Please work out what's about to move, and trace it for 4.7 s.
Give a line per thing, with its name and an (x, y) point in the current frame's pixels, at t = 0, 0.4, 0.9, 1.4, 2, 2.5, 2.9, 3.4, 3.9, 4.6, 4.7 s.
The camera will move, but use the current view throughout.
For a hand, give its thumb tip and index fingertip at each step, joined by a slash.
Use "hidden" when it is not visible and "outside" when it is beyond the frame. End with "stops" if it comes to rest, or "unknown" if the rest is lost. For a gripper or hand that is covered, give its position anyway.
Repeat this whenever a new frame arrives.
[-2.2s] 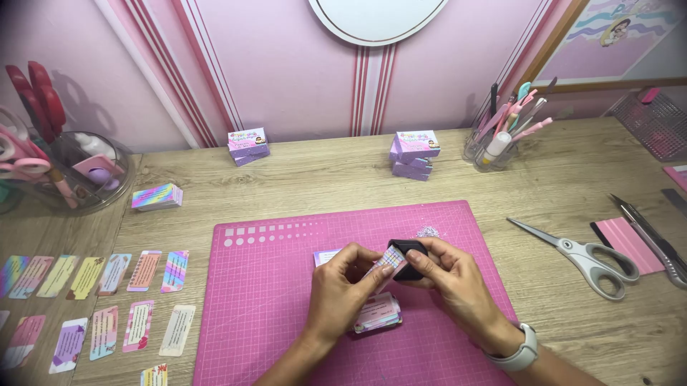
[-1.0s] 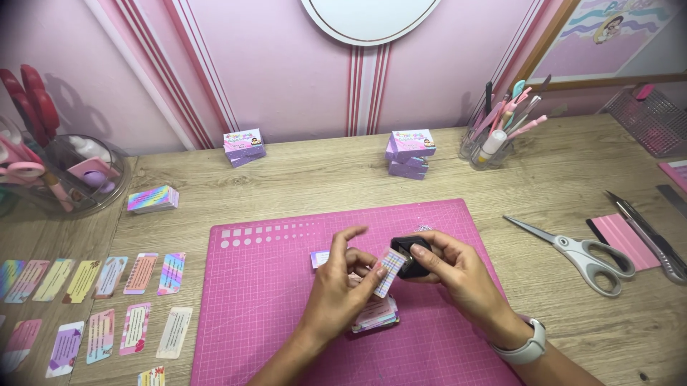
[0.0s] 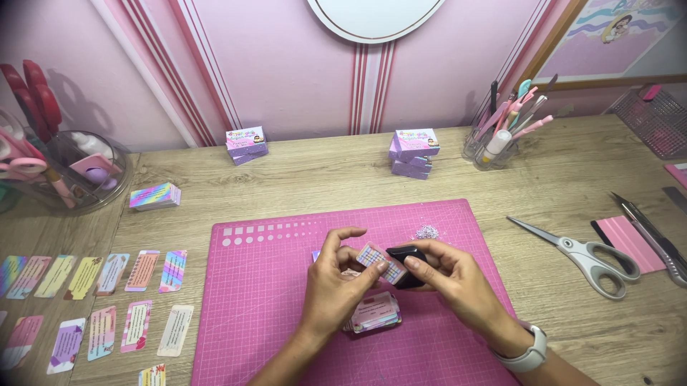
black corner rounder punch: (408, 266) (407, 266) (406, 265) (418, 250) (410, 259) (406, 260) (411, 263) (408, 263) (409, 260) (406, 266) (404, 269)
pastel checkered card: (381, 264) (380, 262) (380, 263) (378, 303) stops
purple-bordered white card: (316, 256) (316, 256) (316, 256) (316, 256) (359, 259) (378, 267) (374, 261) (381, 260) (389, 271) (380, 266) (379, 266)
left hand: (386, 266)/(367, 234) (384, 263)/(366, 244) (387, 265)/(368, 247) (381, 306)/(385, 246) (369, 261)/(353, 240) (391, 268)/(381, 266) (373, 265)/(384, 234) (385, 265)/(367, 241) (389, 270)/(382, 258) (383, 263)/(370, 240) (384, 263)/(371, 245)
right hand: (407, 265)/(397, 250) (407, 262)/(395, 251) (408, 263)/(398, 249) (423, 245)/(414, 236) (413, 254)/(406, 243) (407, 257)/(397, 247) (414, 257)/(403, 247) (410, 259)/(399, 248) (413, 257)/(401, 246) (409, 263)/(396, 250) (405, 265)/(394, 253)

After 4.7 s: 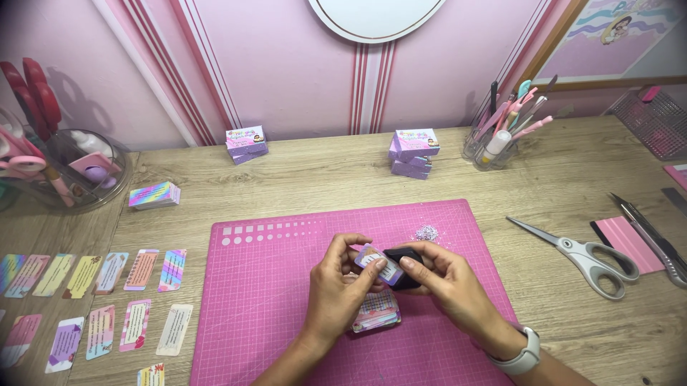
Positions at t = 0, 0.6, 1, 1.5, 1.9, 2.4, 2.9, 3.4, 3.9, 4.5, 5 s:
black corner rounder punch: (404, 268) (427, 241) (417, 250) (414, 253) (408, 261) (407, 259) (414, 258) (408, 260) (411, 258) (414, 258) (408, 263)
purple-bordered white card: (379, 265) (374, 309) stops
peach text card: hidden hidden (345, 264) (339, 253) (384, 268) (389, 265) (375, 255) (383, 256) (392, 268) (379, 262) (381, 259)
left hand: (384, 262)/(371, 244) (384, 303)/(390, 248) (342, 264)/(334, 258) (332, 251)/(331, 237) (381, 268)/(380, 256) (384, 267)/(385, 251) (370, 261)/(383, 239) (383, 262)/(366, 240) (388, 266)/(378, 239) (377, 267)/(385, 236) (380, 261)/(372, 238)
right hand: (405, 264)/(394, 252) (433, 235)/(421, 229) (420, 245)/(412, 237) (418, 247)/(409, 239) (408, 258)/(398, 245) (411, 256)/(401, 243) (417, 250)/(403, 242) (410, 256)/(400, 245) (419, 252)/(407, 241) (418, 252)/(407, 243) (409, 260)/(397, 246)

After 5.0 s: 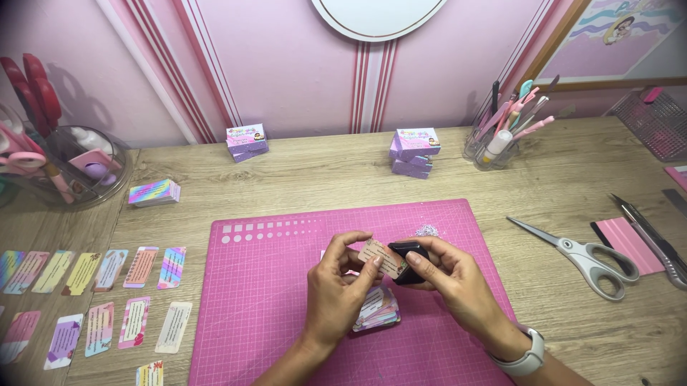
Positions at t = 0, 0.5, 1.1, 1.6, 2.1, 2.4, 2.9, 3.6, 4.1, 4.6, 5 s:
black corner rounder punch: (409, 263) (410, 263) (422, 248) (416, 251) (417, 241) (411, 249) (402, 256) (407, 259) stops
peach text card: (382, 258) (384, 259) (374, 303) stops
pink card with red motif: (352, 265) (352, 265) (352, 265) (338, 260) (371, 249) (369, 252) (378, 261) (375, 257) (380, 254) (391, 265) (390, 266)
left hand: (381, 260)/(373, 237) (384, 262)/(370, 237) (365, 264)/(372, 244) (340, 260)/(333, 250) (363, 249)/(358, 230) (369, 252)/(364, 236) (384, 263)/(378, 255) (377, 263)/(374, 224) (380, 259)/(364, 238) (388, 264)/(381, 242) (388, 265)/(386, 256)
right hand: (410, 260)/(398, 245) (412, 259)/(401, 248) (426, 244)/(416, 237) (421, 244)/(408, 237) (421, 237)/(412, 230) (415, 243)/(405, 235) (404, 254)/(393, 241) (410, 253)/(393, 241) (408, 257)/(398, 245) (416, 250)/(404, 238) (413, 251)/(401, 241)

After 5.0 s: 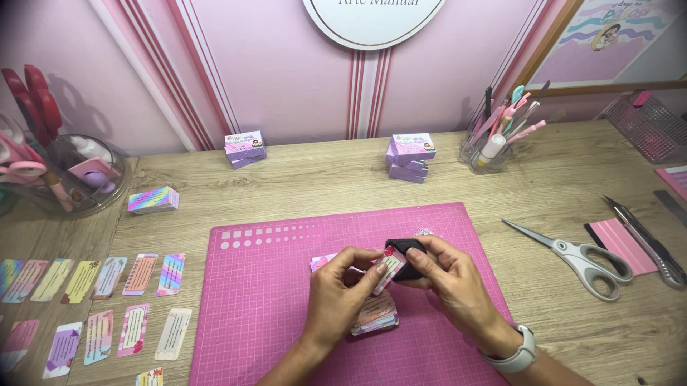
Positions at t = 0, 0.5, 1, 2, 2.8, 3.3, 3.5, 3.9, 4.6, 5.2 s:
pink card with red motif: (386, 269) (376, 265) (379, 263) (369, 308) stops
pink, white and lilac card: (320, 262) hidden hidden (337, 252) (368, 258) (380, 267) (373, 265) (380, 261) (384, 270) (385, 267)
left hand: (385, 268)/(384, 260) (376, 265)/(379, 245) (381, 264)/(369, 240) (336, 254)/(331, 241) (367, 262)/(357, 241) (386, 269)/(379, 262) (372, 266)/(380, 246) (383, 268)/(362, 235) (384, 269)/(367, 231) (385, 267)/(384, 252)

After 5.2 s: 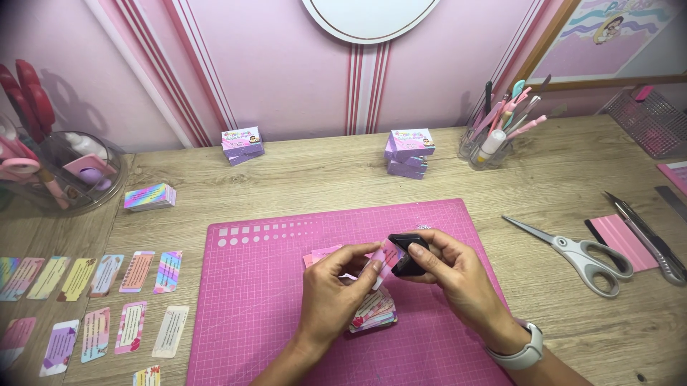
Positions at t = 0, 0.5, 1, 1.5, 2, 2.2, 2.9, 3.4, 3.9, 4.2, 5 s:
black corner rounder punch: (408, 255) (412, 250) (402, 259) (401, 260) (394, 266) (393, 266) (430, 234) (412, 246) (407, 250) (405, 253) (405, 262)
pink, white and lilac card: (383, 264) (377, 255) (371, 257) (373, 256) (366, 257) (364, 259) (374, 302) (368, 296) stops
bright pink text card: (324, 253) (324, 253) (324, 253) (324, 253) (324, 253) (324, 253) (324, 253) (335, 253) (354, 243) (378, 260) (379, 260)
left hand: (384, 263)/(382, 248) (375, 262)/(379, 240) (367, 256)/(363, 235) (381, 268)/(364, 234) (384, 268)/(356, 248) (382, 265)/(352, 250) (373, 297)/(383, 258) (335, 260)/(325, 248) (348, 249)/(342, 231) (379, 264)/(375, 252) (375, 264)/(363, 229)
right hand: (413, 252)/(404, 239) (417, 243)/(406, 238) (407, 254)/(397, 242) (406, 256)/(396, 244) (396, 262)/(387, 250) (398, 263)/(388, 250) (441, 226)/(428, 222) (419, 241)/(408, 233) (414, 245)/(404, 236) (411, 250)/(399, 238) (407, 256)/(393, 244)

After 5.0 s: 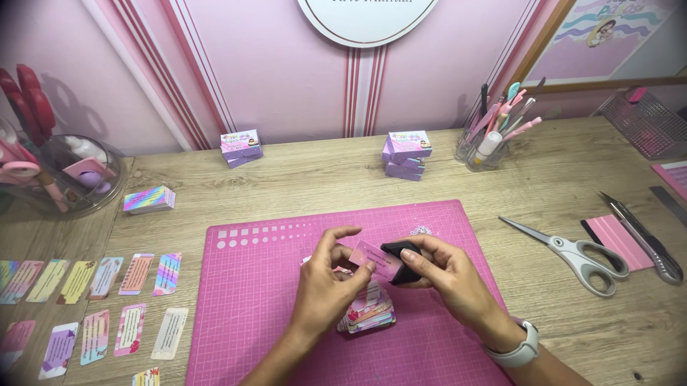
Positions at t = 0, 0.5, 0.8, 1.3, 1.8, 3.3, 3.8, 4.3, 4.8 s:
black corner rounder punch: (403, 263) (406, 253) (406, 257) (403, 259) (401, 265) (417, 246) (412, 247) (403, 256) (398, 254)
bright pink text card: (376, 261) (371, 252) (380, 268) (380, 267) (374, 264) (372, 306) (361, 313) stops
coral pink text card: hidden hidden (316, 264) (316, 264) (316, 264) (316, 264) (329, 261) (327, 261) (336, 258)
left hand: (373, 265)/(361, 230) (366, 256)/(365, 241) (383, 266)/(366, 236) (381, 266)/(379, 258) (380, 265)/(368, 244) (368, 319)/(390, 276) (336, 270)/(324, 254) (332, 260)/(321, 254) (343, 250)/(335, 246)
right hand: (405, 256)/(390, 245) (412, 247)/(401, 238) (411, 251)/(399, 241) (407, 254)/(398, 245) (403, 258)/(392, 248) (425, 237)/(412, 231) (419, 238)/(408, 233) (408, 249)/(400, 245) (403, 252)/(401, 243)

